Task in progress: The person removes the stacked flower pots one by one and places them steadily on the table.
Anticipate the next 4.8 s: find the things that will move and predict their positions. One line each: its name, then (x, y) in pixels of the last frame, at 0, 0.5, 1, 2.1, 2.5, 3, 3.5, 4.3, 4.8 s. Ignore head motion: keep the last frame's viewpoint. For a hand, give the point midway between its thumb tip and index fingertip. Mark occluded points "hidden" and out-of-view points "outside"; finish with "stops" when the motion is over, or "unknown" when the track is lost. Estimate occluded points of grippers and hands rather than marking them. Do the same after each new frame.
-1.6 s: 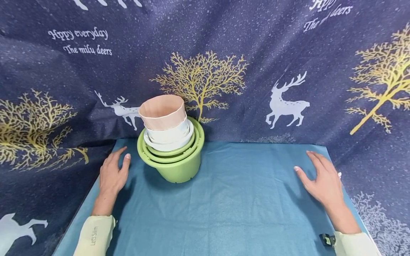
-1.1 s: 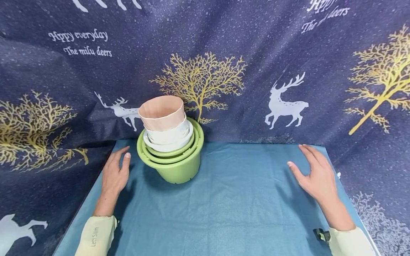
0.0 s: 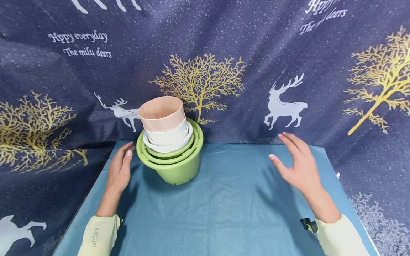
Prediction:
left hand: (128, 146) (129, 144) (133, 142) (138, 141) stops
right hand: (275, 146) (266, 140) (255, 135) (232, 128) (222, 126) (209, 122) (198, 117) (177, 115) (166, 114)

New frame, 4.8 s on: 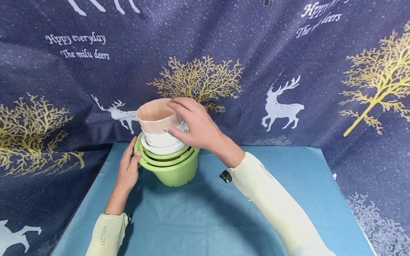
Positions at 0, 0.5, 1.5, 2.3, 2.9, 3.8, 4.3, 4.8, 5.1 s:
pink flower pot: (159, 117) (159, 117) (158, 117) (156, 111) (156, 104) (163, 95) (172, 95) (183, 96) (189, 97)
right hand: (165, 116) (157, 119) (163, 125) (162, 117) (161, 111) (173, 107) (182, 109) (194, 111) (199, 113)

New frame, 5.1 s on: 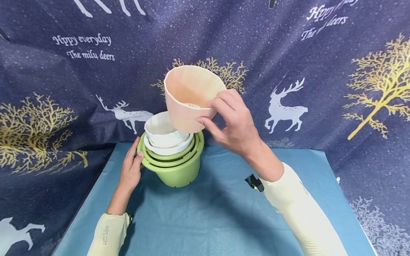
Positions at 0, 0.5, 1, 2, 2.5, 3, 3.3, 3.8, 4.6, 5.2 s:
pink flower pot: (193, 99) (204, 103) (213, 107) (222, 119) (225, 124) (226, 130) (226, 133) (227, 138) (225, 145) (224, 149)
right hand: (203, 115) (211, 119) (218, 123) (226, 134) (230, 137) (231, 144) (231, 147) (231, 151) (229, 157) (229, 161)

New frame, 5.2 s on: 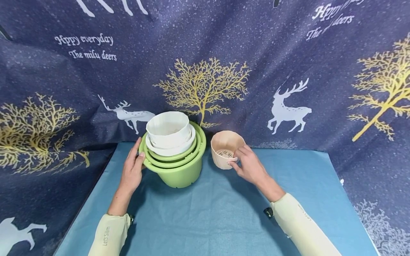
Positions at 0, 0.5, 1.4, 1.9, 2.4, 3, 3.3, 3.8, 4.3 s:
right hand: (231, 162) (230, 163) (228, 160) (226, 151) (221, 146) (215, 139) (210, 138) (204, 136) (195, 136)

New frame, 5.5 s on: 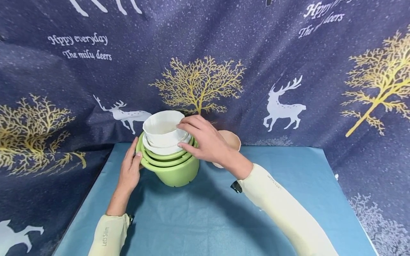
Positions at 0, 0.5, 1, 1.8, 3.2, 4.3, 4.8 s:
white faceted flower pot: (165, 129) (165, 129) (165, 129) (164, 129) (162, 127) (160, 121) (158, 118)
right hand: (176, 136) (172, 137) (167, 138) (168, 137) (167, 136) (165, 131) (164, 129)

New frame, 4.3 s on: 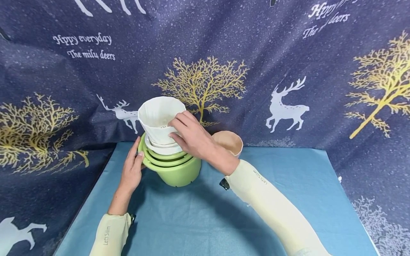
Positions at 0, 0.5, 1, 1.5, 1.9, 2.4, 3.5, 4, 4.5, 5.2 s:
white faceted flower pot: (162, 121) (161, 118) (162, 113) (166, 110) (171, 110) (175, 112) (199, 115) (215, 116) (231, 118) (248, 124)
right hand: (167, 131) (166, 129) (169, 125) (174, 123) (178, 125) (183, 129) (206, 135) (220, 138) (234, 142) (249, 146)

